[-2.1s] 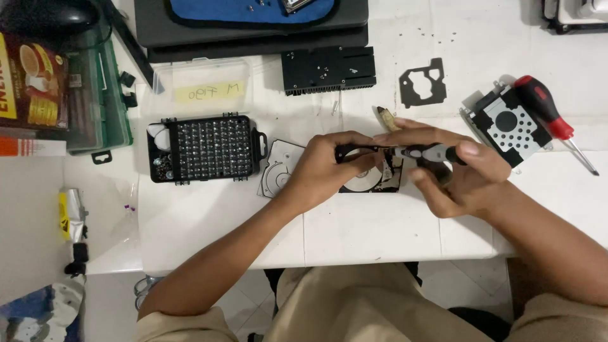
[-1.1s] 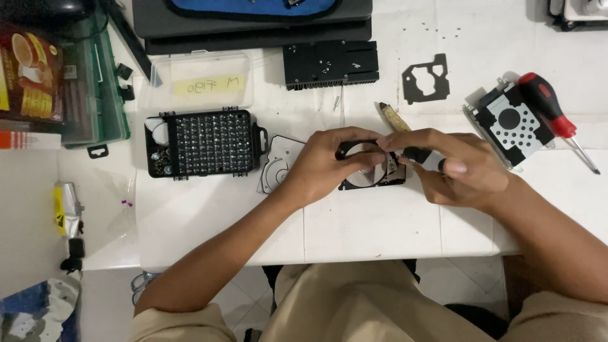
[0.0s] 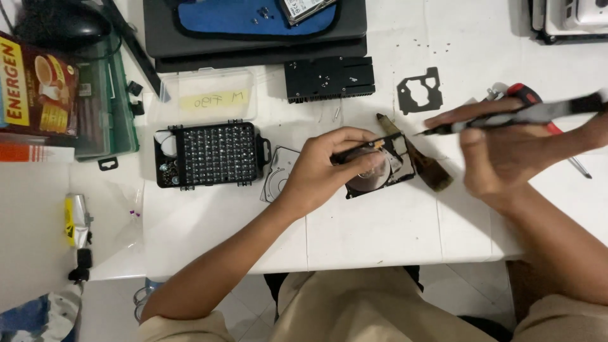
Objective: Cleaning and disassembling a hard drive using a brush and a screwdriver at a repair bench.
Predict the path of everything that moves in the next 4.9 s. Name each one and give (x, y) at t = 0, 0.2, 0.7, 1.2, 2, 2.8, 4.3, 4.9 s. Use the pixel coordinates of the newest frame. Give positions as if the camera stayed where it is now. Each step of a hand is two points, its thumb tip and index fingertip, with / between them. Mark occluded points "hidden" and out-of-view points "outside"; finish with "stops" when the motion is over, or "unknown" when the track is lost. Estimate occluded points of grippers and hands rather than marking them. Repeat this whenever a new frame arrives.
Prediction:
open hard drive with exposed platter: (376, 165) (365, 135) (346, 118) (360, 135) (357, 131) (360, 132) (367, 131) (366, 141)
black and silver precision screwdriver: (513, 117) (467, 81) (381, 178) (389, 189) stops
left hand: (379, 160)/(378, 142) (357, 130)/(348, 111) (332, 112)/(326, 80) (333, 131)/(336, 104) (325, 124)/(330, 100) (325, 126)/(330, 102) (365, 150)/(355, 99) (369, 161)/(358, 103)
right hand: (461, 129)/(577, 112) (463, 94)/(511, 41) (369, 176)/(366, 167) (391, 200)/(396, 181) (376, 188)/(381, 158) (381, 187)/(381, 158) (382, 198)/(389, 186) (382, 196)/(390, 190)

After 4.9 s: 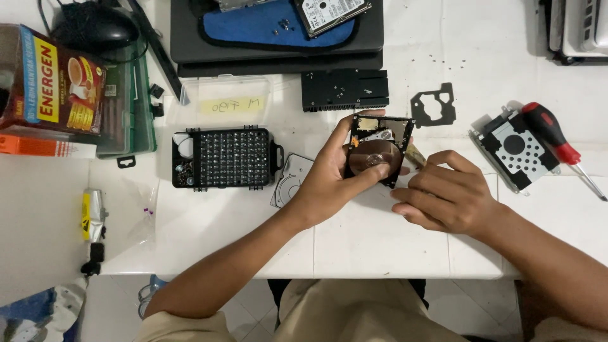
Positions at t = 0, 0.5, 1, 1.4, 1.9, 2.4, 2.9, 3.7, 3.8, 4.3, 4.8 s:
left hand: (381, 170)/(372, 113) (378, 166)/(367, 115) (381, 178)/(372, 120) (377, 164)/(365, 123) (352, 154)/(358, 124) (361, 158)/(372, 132) (362, 152)/(370, 119) (362, 149)/(375, 119) (362, 150)/(375, 121) (359, 152)/(364, 122) (362, 150)/(356, 119)
right hand: (392, 206)/(401, 200) (393, 205)/(401, 200) (394, 180)/(388, 151) (384, 178)/(379, 144) (386, 185)/(379, 147) (386, 186)/(379, 149) (386, 185)/(379, 149) (385, 185)/(378, 149) (385, 185)/(378, 149) (390, 185)/(386, 143) (398, 178)/(403, 131)

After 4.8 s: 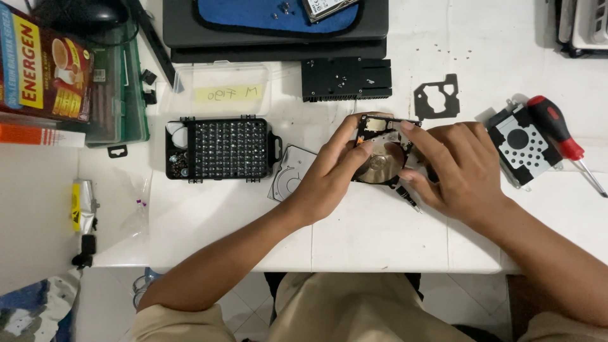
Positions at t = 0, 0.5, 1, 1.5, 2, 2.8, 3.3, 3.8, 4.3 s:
open hard drive with exposed platter: (385, 150) (384, 150) (384, 151) (382, 149) (382, 150) (369, 143) (367, 136) (368, 149) (364, 198)
black and silver precision screwdriver: (401, 191) (401, 191) (401, 191) (401, 191) (401, 191) (401, 191) (401, 191) (403, 192) (419, 175)
left hand: (365, 143)/(359, 111) (366, 143)/(363, 110) (371, 140)/(383, 107) (373, 140)/(383, 111) (374, 140)/(388, 114) (362, 130)/(374, 107) (369, 143)/(359, 105) (360, 151)/(365, 96) (367, 204)/(363, 149)
right hand: (401, 173)/(408, 124) (398, 175)/(405, 126) (398, 175)/(404, 126) (397, 177)/(402, 129) (396, 177)/(402, 129) (438, 124)/(438, 101) (408, 149)/(427, 155) (386, 174)/(417, 176) (406, 160)/(423, 154)

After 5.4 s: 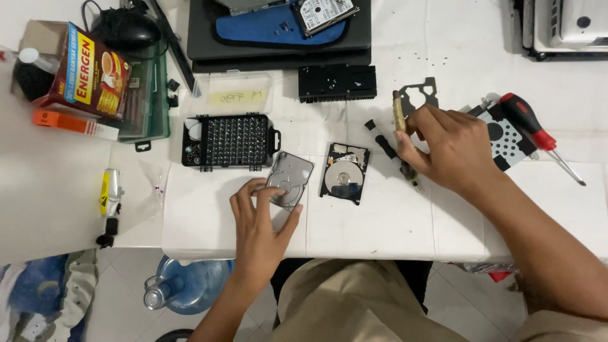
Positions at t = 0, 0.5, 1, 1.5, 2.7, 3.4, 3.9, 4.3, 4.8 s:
wooden-handled paintbrush: (402, 133) (409, 124) (463, 151) (441, 118) (437, 122) (438, 120) (403, 132) (391, 152) (429, 110)
silver hard drive cover with label: (289, 180) (280, 197) (342, 152) (367, 109) (366, 118) (372, 124) (372, 124) (367, 121) (358, 112)
left hand: (298, 207)/(282, 193) (287, 225)/(271, 188) (328, 167)/(327, 158) (351, 112)/(372, 97) (368, 143)/(382, 117) (369, 157)/(381, 129) (370, 158)/(378, 124) (368, 160)/(368, 113) (362, 141)/(366, 104)
right hand: (398, 128)/(415, 132) (405, 129)/(415, 126) (454, 154)/(448, 150) (427, 125)/(431, 118) (432, 131)/(422, 137) (421, 135)/(422, 137) (402, 147)/(407, 147) (390, 159)/(393, 161) (425, 123)/(430, 122)

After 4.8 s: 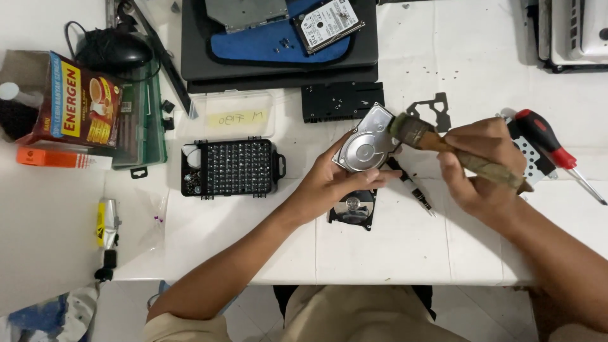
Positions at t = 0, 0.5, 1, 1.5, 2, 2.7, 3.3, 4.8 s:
wooden-handled paintbrush: (456, 155) (440, 170) (423, 190) (461, 172) (464, 176) (438, 165) (433, 175) (450, 162)
silver hard drive cover with label: (369, 141) (365, 133) (367, 135) (380, 157) (377, 151) (379, 154) (379, 153) (373, 147)
left hand: (375, 175)/(377, 131) (354, 145)/(379, 127) (349, 143)/(385, 132) (380, 179)/(398, 160) (375, 175)/(394, 157) (380, 192)/(389, 157) (380, 190)/(388, 159) (355, 144)/(393, 147)
right hand: (442, 152)/(447, 150) (428, 173)/(433, 162) (412, 187)/(419, 185) (448, 169)/(446, 160) (449, 170)/(459, 166) (424, 175)/(421, 162) (415, 181)/(418, 166) (436, 166)/(446, 156)

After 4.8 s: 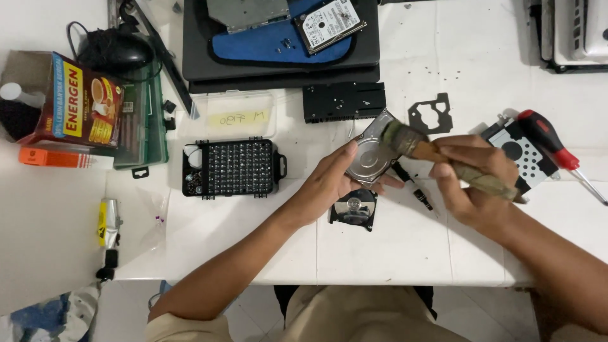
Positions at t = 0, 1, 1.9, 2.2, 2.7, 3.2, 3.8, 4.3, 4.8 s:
wooden-handled paintbrush: (452, 163) (485, 156) (435, 182) (438, 178) (459, 165) (442, 178) (453, 140) (432, 180) (436, 211)
silver hard drive cover with label: (375, 148) (381, 149) (386, 152) (392, 152) (395, 159) (397, 155) (385, 139) stops
left hand: (357, 145)/(395, 148) (362, 154)/(375, 131) (362, 155)/(376, 134) (375, 177)/(380, 138) (384, 192)/(386, 140) (384, 191)/(383, 141) (379, 176)/(375, 130) (375, 171)/(368, 126) (378, 175)/(370, 125)
right hand: (439, 167)/(448, 157) (466, 154)/(453, 141) (427, 181)/(416, 170) (427, 176)/(422, 163) (445, 166)/(436, 156) (433, 180)/(429, 168) (442, 129)/(449, 82) (422, 147)/(420, 129) (392, 175)/(388, 161)

